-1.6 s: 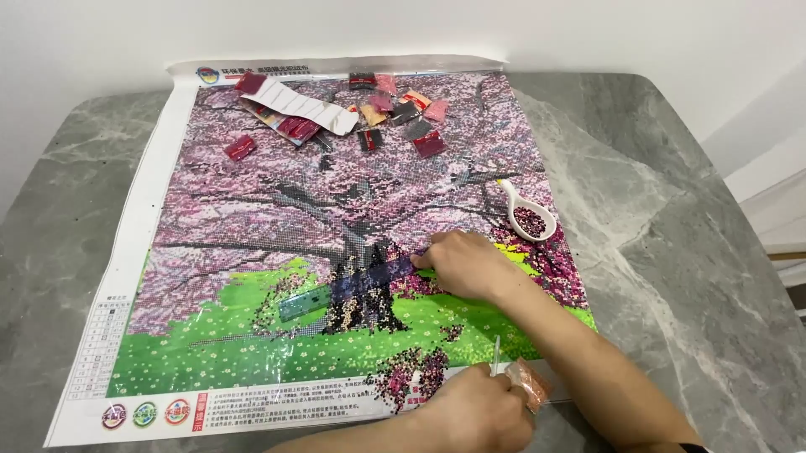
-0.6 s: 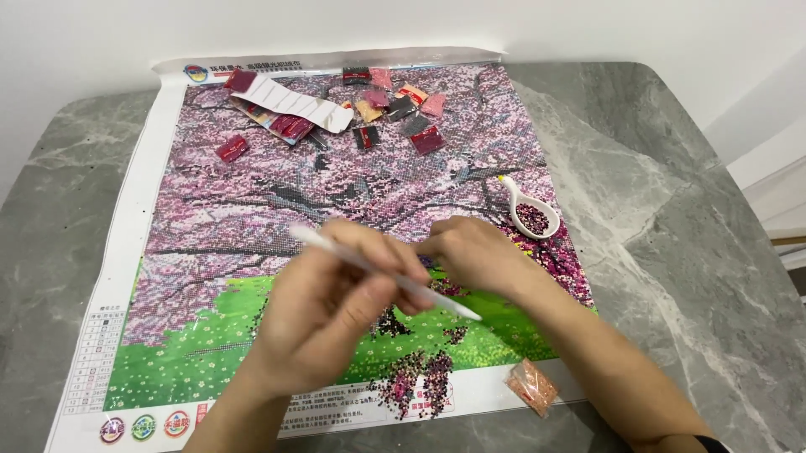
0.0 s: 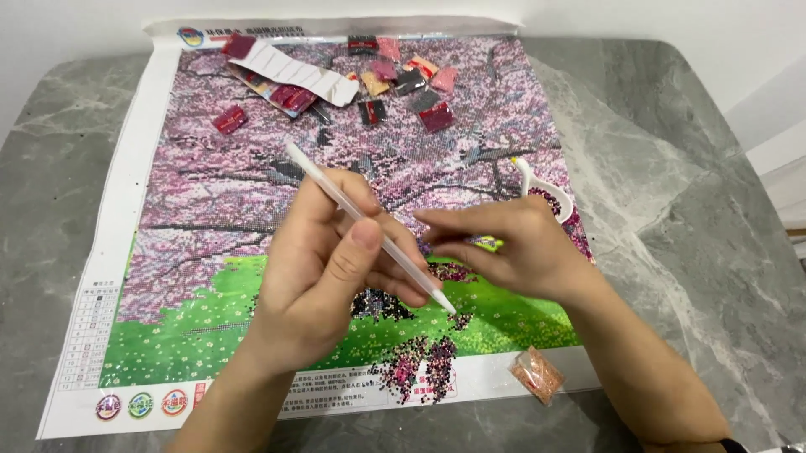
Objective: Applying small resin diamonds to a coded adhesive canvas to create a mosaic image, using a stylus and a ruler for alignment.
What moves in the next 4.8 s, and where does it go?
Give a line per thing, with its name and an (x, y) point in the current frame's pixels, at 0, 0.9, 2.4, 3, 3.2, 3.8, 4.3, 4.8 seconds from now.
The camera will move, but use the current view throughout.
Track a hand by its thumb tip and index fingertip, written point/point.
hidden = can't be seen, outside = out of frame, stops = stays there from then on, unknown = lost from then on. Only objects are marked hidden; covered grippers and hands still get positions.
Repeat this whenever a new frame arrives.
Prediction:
translucent white stylus pen: (370, 228) (413, 296) (339, 246) (395, 233) (404, 237) (414, 242) (418, 244) (407, 239)
left hand: (370, 229)/(372, 215) (422, 299)/(432, 292) (359, 260)/(352, 243) (410, 238)/(414, 227) (415, 240)/(420, 232) (421, 241)/(428, 232) (423, 241)/(430, 233) (418, 237)/(423, 232)
right hand: (433, 257)/(418, 215) (434, 223)/(413, 208) (424, 227)/(415, 218) (438, 205)/(433, 199) (438, 207)/(434, 200) (436, 207)/(432, 202) (434, 207)/(431, 201) (441, 209)/(430, 210)

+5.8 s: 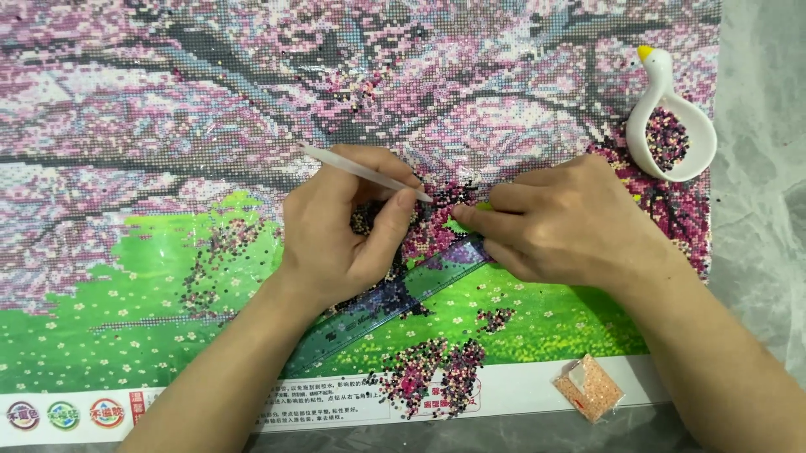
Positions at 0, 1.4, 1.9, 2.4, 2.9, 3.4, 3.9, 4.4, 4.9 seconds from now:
translucent white stylus pen: (365, 174) (372, 182) (370, 227) (367, 221) (475, 295) (508, 353) (508, 354) (509, 359) (501, 332)
left hand: (408, 190)/(406, 178) (410, 198)/(408, 182) (426, 230)/(410, 224) (427, 223)/(409, 218) (495, 351)/(497, 332) (507, 380)/(503, 368) (508, 383)/(508, 374) (509, 382)/(503, 374) (506, 379)/(504, 358)
right hand: (481, 226)/(459, 215) (499, 160)/(486, 120) (470, 218)/(457, 144) (470, 228)/(456, 152) (506, 146)/(506, 72) (488, 156)/(481, 90) (484, 157)/(477, 95) (481, 160)/(473, 100) (479, 161)/(473, 101)

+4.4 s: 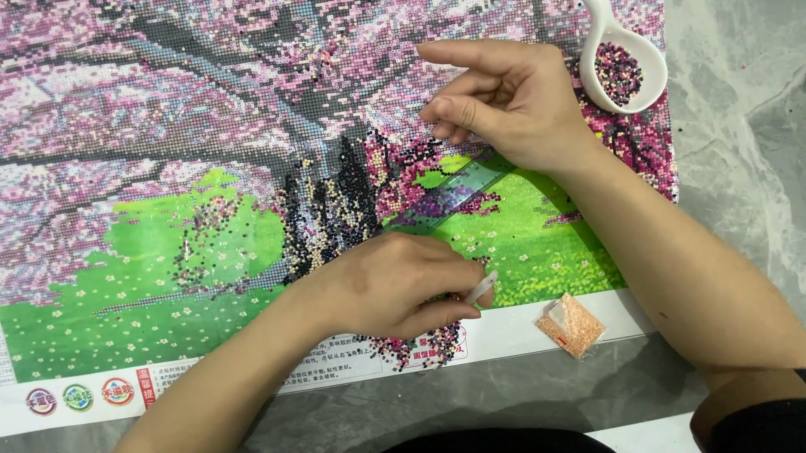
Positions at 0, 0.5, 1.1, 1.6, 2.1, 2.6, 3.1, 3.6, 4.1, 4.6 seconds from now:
translucent white stylus pen: (480, 289) (470, 265) (410, 214) (394, 205) (333, 200) hidden hidden hidden hidden hidden
left hand: (480, 310)/(476, 305) (477, 307)/(476, 290) (438, 257)/(437, 244) (427, 241)/(423, 229) (396, 211)/(380, 213) (345, 397)/(266, 408) (336, 396)/(255, 414) (334, 392)/(259, 399) (336, 384)/(258, 390) (330, 371)/(245, 373)
right hand: (436, 107)/(421, 48) (435, 108)/(422, 51) (433, 109)/(421, 54) (433, 109)/(422, 57) (432, 117)/(428, 95) (437, 226)/(437, 218) (469, 316)/(461, 279) (469, 305)/(460, 266) (460, 305)/(457, 275) (469, 238)/(463, 216)

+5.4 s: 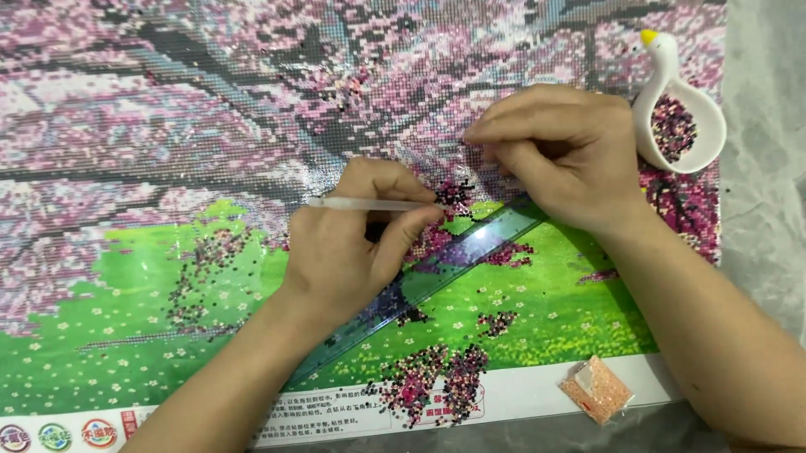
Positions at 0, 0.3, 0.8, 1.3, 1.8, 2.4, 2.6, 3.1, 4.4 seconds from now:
translucent white stylus pen: (375, 204) (384, 204) (389, 206) (358, 185) (343, 280) outside outside outside hidden
transparent blue ruler: (413, 287) (413, 287) (413, 287) (413, 287) (413, 287) (413, 287) (413, 287) (402, 295) (401, 219)
left hand: (435, 213)/(416, 188) (440, 214)/(423, 202) (443, 214)/(426, 201) (421, 195)/(400, 191) (415, 239)/(390, 239) (328, 428)/(330, 418) (337, 399)/(321, 353) (327, 373)/(302, 362) (429, 230)/(432, 230)
right hand: (491, 130)/(471, 137) (507, 164)/(477, 183) (484, 200)/(453, 201) (480, 208)/(448, 211) (457, 205)/(478, 226) (504, 195)/(436, 189) (537, 188)/(482, 181) (508, 232)/(481, 210) (465, 188)/(448, 187)

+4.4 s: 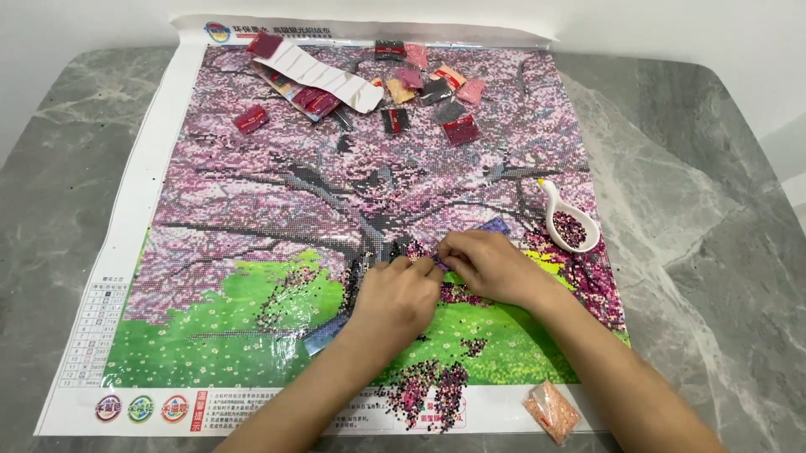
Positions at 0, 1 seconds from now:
left hand: (426, 282)/(428, 286) (374, 308)/(377, 329)
right hand: (449, 259)/(439, 259) (446, 275)/(429, 259)

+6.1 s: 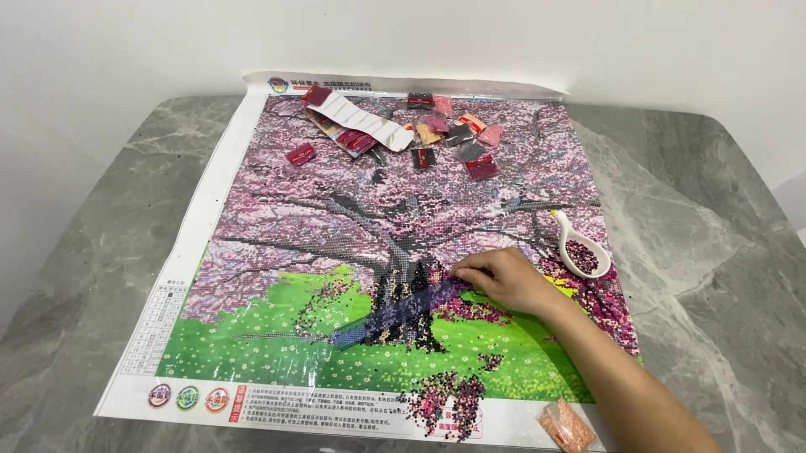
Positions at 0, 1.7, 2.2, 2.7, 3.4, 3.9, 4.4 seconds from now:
translucent white stylus pen: hidden outside hidden hidden (394, 97) (382, 115) (385, 106)
transparent blue ruler: (405, 308) (407, 290) (407, 290) (407, 290) hidden hidden hidden
right hand: (458, 270)/(452, 275) (475, 269)/(460, 269) (503, 298)/(504, 281) (574, 267)/(631, 254) (510, 261)/(549, 242) (501, 261)/(533, 240) (508, 264)/(540, 244)

